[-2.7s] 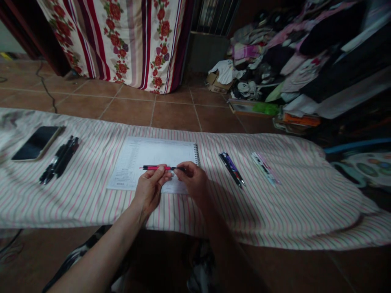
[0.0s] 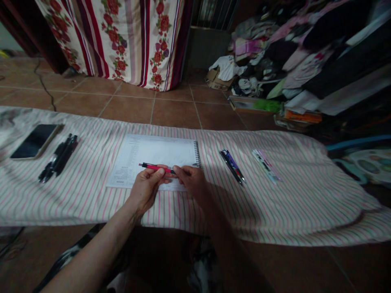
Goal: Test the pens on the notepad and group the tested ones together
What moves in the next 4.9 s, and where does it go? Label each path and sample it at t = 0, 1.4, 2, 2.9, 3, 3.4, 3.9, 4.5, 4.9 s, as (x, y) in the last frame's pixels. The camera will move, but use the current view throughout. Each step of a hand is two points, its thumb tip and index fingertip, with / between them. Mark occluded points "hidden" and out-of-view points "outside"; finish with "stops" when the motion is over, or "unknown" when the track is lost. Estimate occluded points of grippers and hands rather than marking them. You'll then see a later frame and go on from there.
left hand: (168, 169)/(167, 169) (156, 166)/(159, 164) (158, 167)/(160, 165) (158, 168)/(161, 165) (159, 168)/(162, 166) (159, 168)/(161, 167) (160, 165)/(161, 167) stops
right hand: (174, 167)/(180, 182) (175, 165)/(174, 167) (175, 163)/(177, 173) (174, 166)/(174, 170) (174, 165)/(175, 173) (172, 166)/(174, 160) (174, 168)/(171, 167) (175, 166)/(170, 165) (176, 164)/(174, 163)

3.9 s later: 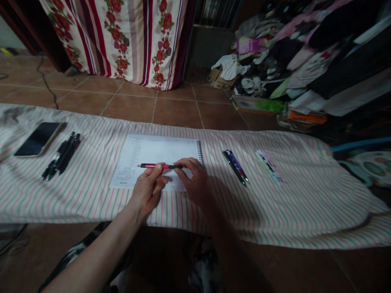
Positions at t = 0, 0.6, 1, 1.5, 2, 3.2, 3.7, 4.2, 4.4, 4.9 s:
pink pen with black grip: (160, 166) (161, 167) (162, 167) (161, 165) (161, 166) (169, 160) (169, 165) (171, 167) stops
left hand: (163, 165)/(164, 167) (165, 165)/(165, 167) (164, 166)/(167, 167) (163, 165)/(165, 166) (163, 166)/(165, 167) (172, 167)/(179, 177) (168, 170)/(169, 161) (169, 173)/(170, 168) (170, 173)/(170, 170) (169, 172)/(171, 172)
right hand: (177, 168)/(174, 167) (178, 166)/(173, 165) (179, 164)/(177, 163) (175, 167)/(174, 167) (175, 167)/(173, 168) (186, 157)/(185, 158) (180, 159)/(179, 158) (178, 159)/(177, 163) stops

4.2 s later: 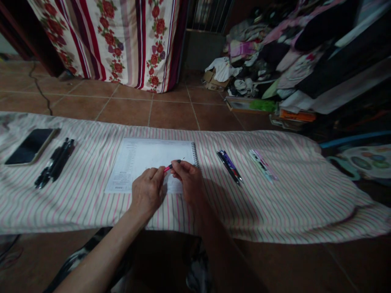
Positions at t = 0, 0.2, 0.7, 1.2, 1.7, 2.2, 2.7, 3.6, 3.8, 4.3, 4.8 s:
right hand: (173, 161)/(172, 165) (173, 162)/(171, 164) (172, 163)/(170, 164) (173, 161)/(170, 166) (172, 164)/(170, 164) (173, 164)/(170, 163) (202, 167)/(197, 161) (192, 162)/(188, 160) (190, 161)/(186, 157) (190, 158)/(187, 157) (184, 162)/(182, 160)

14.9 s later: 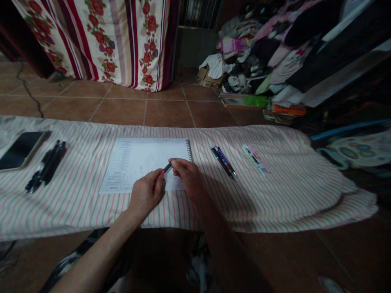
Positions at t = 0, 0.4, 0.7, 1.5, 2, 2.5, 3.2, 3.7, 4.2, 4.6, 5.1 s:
pink pen with black grip: (162, 172) (162, 172) (163, 173) (162, 186) (191, 155) (197, 157) (195, 158) (192, 157) (168, 157) (168, 156) (175, 156)
left hand: (162, 176)/(164, 173) (163, 177)/(165, 172) (163, 176)/(167, 173) (165, 176)/(159, 175) (161, 182)/(167, 179) (162, 183)/(167, 179) (162, 183)/(167, 179) (162, 183)/(167, 181) (150, 185)/(156, 179) (140, 183)/(147, 179) (141, 181)/(146, 179)
right hand: (172, 161)/(168, 161) (173, 161)/(168, 161) (173, 162)/(168, 161) (163, 173)/(155, 169) (178, 158)/(177, 161) (184, 159)/(183, 162) (183, 160)/(181, 160) (179, 160)/(178, 160) (155, 160)/(155, 159) (156, 159)/(155, 159) (161, 154)/(160, 155)

